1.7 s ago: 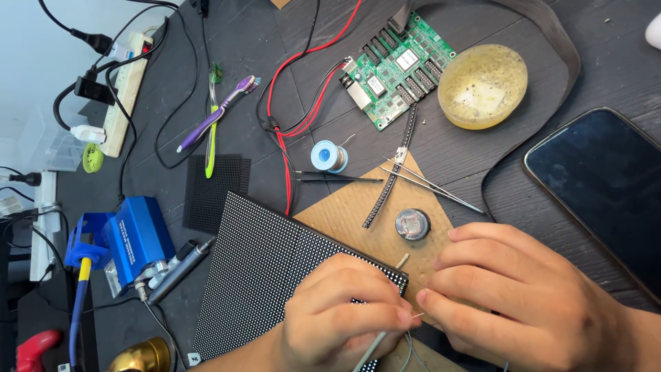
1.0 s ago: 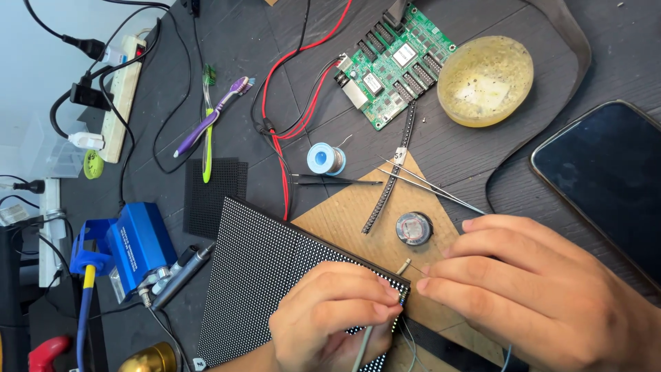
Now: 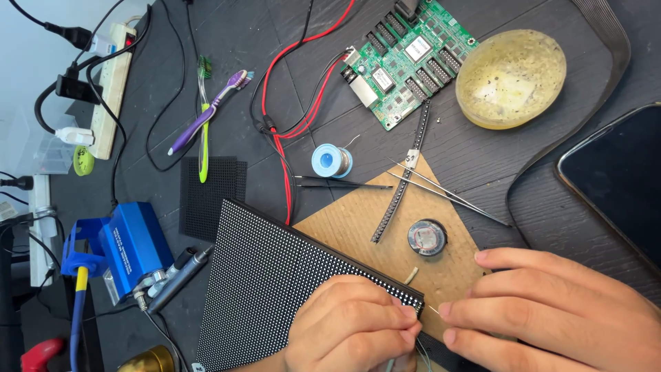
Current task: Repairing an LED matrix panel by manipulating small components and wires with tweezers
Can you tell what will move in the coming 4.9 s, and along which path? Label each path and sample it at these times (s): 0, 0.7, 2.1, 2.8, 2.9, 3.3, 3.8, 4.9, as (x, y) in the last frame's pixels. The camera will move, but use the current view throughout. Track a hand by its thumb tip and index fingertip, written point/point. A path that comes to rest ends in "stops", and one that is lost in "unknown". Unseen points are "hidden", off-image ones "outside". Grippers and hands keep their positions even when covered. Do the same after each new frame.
left hand: (424, 336)/(417, 337) (425, 326)/(420, 337) (422, 321)/(422, 334) (423, 320)/(420, 335) (421, 322)/(421, 335) (425, 320)/(423, 336) stops

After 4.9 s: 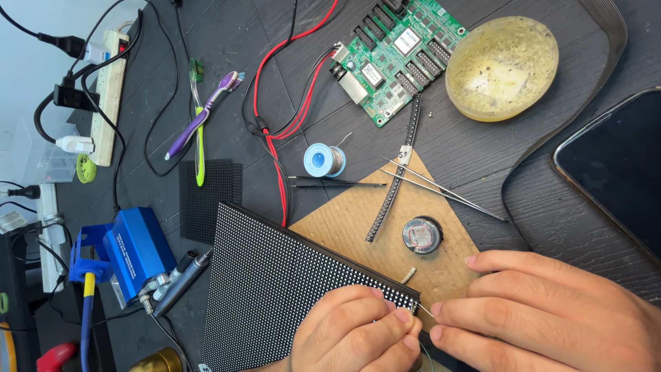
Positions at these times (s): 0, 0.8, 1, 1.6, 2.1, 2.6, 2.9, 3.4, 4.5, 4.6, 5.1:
left hand: (416, 320)/(412, 338) (417, 320)/(414, 339) (419, 321)/(413, 337) (419, 326)/(414, 339) (418, 326)/(413, 339) (417, 326)/(412, 339) (420, 326)/(414, 337) (418, 325)/(413, 338) (410, 326)/(408, 340) (411, 328)/(408, 340) (396, 331)/(387, 337)
right hand: (482, 358)/(432, 330) (481, 354)/(432, 330) (483, 355)/(434, 331) (484, 356)/(434, 331) (484, 356)/(434, 331) (489, 362)/(434, 331) (490, 364)/(435, 332) (485, 354)/(435, 328) (468, 346)/(426, 329) (465, 344)/(428, 331) (471, 354)/(425, 334)

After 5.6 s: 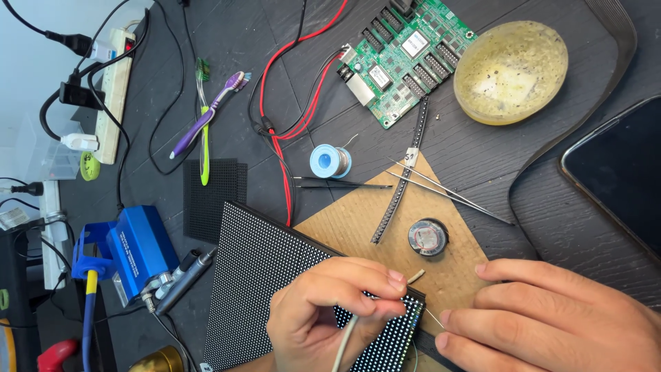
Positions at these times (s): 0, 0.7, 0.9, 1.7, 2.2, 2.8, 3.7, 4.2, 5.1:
gray-sleeved probe wire: (345, 341) outside outside hidden hidden (420, 366) hidden hidden hidden
thin wire with metal needle tip: (435, 318) (455, 351) (457, 360) (445, 355) (441, 340) (457, 315) (450, 313) stops
left hand: (401, 309)/(368, 310) (417, 360)/(428, 343) (418, 353)/(437, 349) (416, 366)/(453, 370) outside/(444, 360) (423, 354)/(422, 350) (439, 331)/(436, 321) stops
right hand: (479, 355)/(442, 340) (486, 352)/(447, 324) (494, 370)/(450, 341) outside/(458, 350) (480, 371)/(459, 347) (500, 360)/(448, 330) (490, 346)/(457, 330) (493, 348)/(455, 329) (489, 346)/(449, 328)

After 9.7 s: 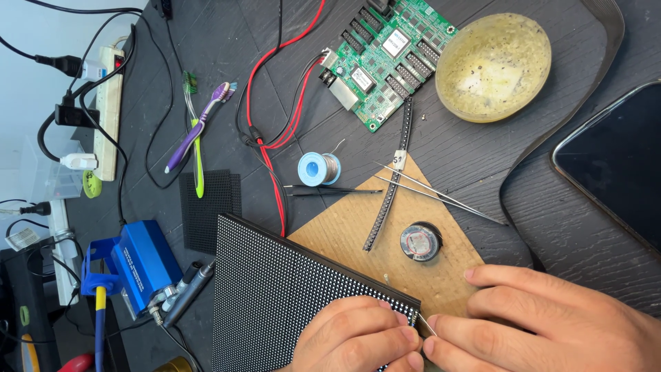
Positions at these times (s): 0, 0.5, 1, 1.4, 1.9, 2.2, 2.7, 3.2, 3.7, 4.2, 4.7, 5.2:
gray-sleeved probe wire: hidden hidden hidden hidden (416, 331) (418, 333) (415, 337) (413, 338) (411, 351) stops
left hand: (418, 346)/(412, 337) (418, 346)/(412, 337) (419, 350)/(412, 337) (419, 349)/(412, 336) (417, 361)/(410, 344) (414, 359)/(418, 346) (413, 355)/(418, 351) (411, 350)/(415, 351) (401, 346)/(415, 359) (413, 357)/(414, 360) stops
right hand: (466, 349)/(432, 336) (472, 356)/(430, 338) (469, 351)/(432, 337) (469, 348)/(431, 337) (474, 356)/(432, 339) (475, 360)/(437, 342) (472, 349)/(437, 337) (469, 356)/(434, 339) (460, 359)/(426, 335) (465, 358)/(434, 336) stops

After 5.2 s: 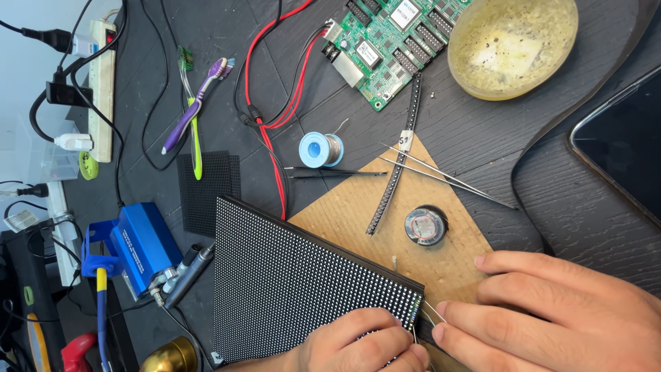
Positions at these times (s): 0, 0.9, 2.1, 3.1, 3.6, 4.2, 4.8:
thin wire with metal needle tip: (434, 311) (436, 322) (450, 323) (432, 314) stops
left hand: (419, 348)/(419, 348) (413, 344)/(421, 351) (429, 361)/(425, 347) (415, 347)/(416, 351) (415, 347)/(415, 350) (420, 352)/(415, 352) (418, 356)/(414, 350)
right hand: (476, 346)/(437, 326) (470, 348)/(442, 337) (478, 345)/(457, 337) (467, 347)/(432, 323) stops

